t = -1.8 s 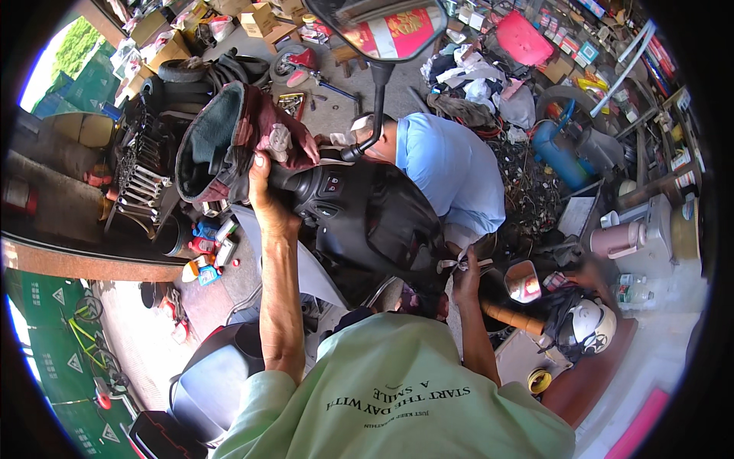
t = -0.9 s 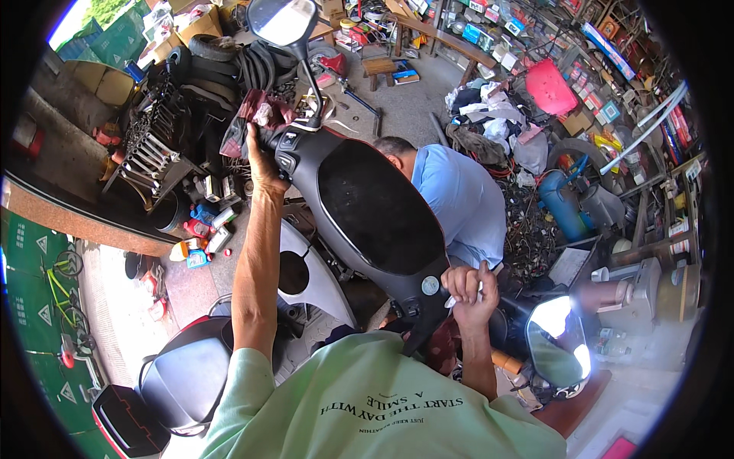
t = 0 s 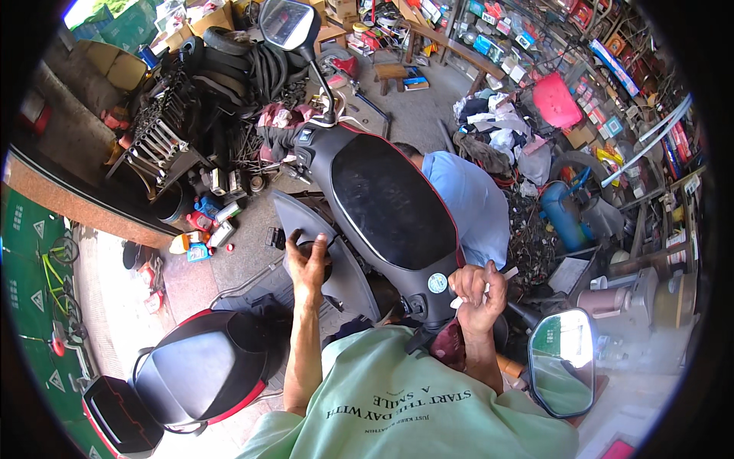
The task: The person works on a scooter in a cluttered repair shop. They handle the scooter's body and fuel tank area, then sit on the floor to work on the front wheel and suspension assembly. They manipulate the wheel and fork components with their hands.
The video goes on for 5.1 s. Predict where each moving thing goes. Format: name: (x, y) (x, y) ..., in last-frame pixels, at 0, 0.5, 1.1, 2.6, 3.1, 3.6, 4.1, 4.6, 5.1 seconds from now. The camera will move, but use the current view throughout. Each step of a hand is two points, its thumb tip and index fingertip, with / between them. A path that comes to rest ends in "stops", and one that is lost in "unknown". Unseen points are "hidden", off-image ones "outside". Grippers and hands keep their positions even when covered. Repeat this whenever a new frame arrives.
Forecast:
scooter handlebar with black display cowl: (383, 209) (386, 206) (379, 206) (393, 201) (390, 183) (377, 184) (373, 173) (371, 189) (374, 192)
gray plastic scooter panel with round hole: (325, 262) (324, 265) (322, 267) (324, 257) (338, 243) (336, 238) (334, 233) (334, 240) (341, 232)
left hand: (321, 237)/(306, 231) (343, 234)/(311, 218) (297, 166)/(297, 166) (353, 229)/(319, 228) (355, 217)/(323, 202) (356, 214)/(327, 196) (356, 212)/(328, 191) (350, 215)/(328, 199) (358, 212)/(338, 202)
right hand: (494, 267)/(483, 300) (494, 262)/(481, 298) (490, 262)/(477, 296) (509, 255)/(497, 290) (510, 222)/(505, 252) (503, 211)/(498, 244) (499, 197)/(498, 233) (493, 211)/(500, 245) (503, 209)/(501, 240)

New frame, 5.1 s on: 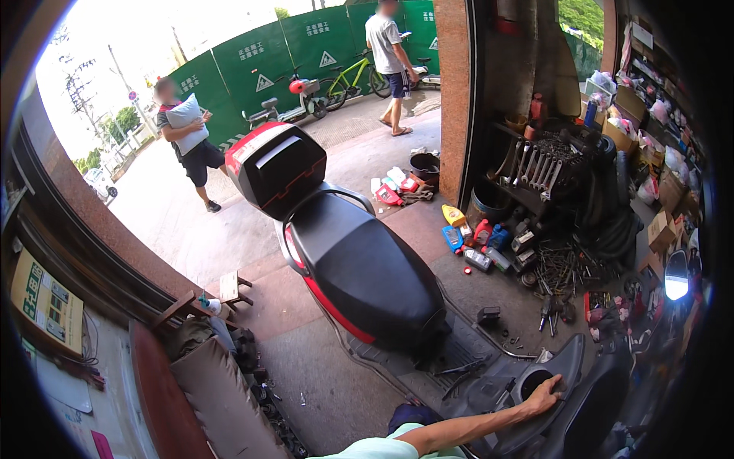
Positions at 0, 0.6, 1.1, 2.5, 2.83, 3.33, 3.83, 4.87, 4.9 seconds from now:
scooter handlebar with black display cowl: (594, 407) (590, 421) (588, 416) (583, 417) (573, 428) stops
left hand: (557, 395)/(560, 375) (553, 396)/(555, 377) (549, 395)/(552, 386) (602, 315)/(603, 320) (592, 317)/(592, 327) (595, 311)/(593, 321) (600, 310)/(599, 316) (597, 315)/(594, 323) (597, 316)/(594, 322)

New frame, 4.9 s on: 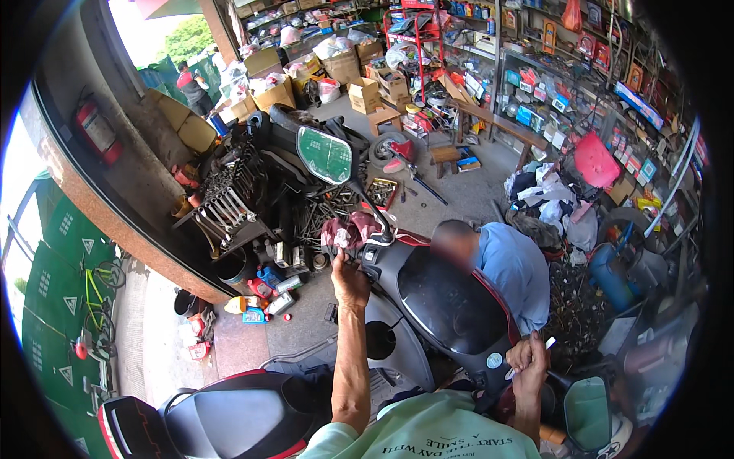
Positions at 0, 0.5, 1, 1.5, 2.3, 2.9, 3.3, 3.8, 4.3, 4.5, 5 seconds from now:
left hand: (338, 253)/(345, 256) (337, 252)/(345, 254) (337, 251)/(343, 253) (335, 249)/(341, 255) (354, 243)/(340, 237) (350, 243)/(341, 239) (350, 243)/(341, 239) stops
right hand: (538, 334)/(530, 363) (531, 336)/(527, 363) (530, 337)/(524, 365) (527, 338)/(521, 366) (523, 341)/(519, 369) (522, 341)/(518, 369) (521, 342)/(518, 370) (516, 343)/(515, 371) (516, 344)/(504, 360) (517, 342)/(503, 342) (517, 342)/(515, 369)

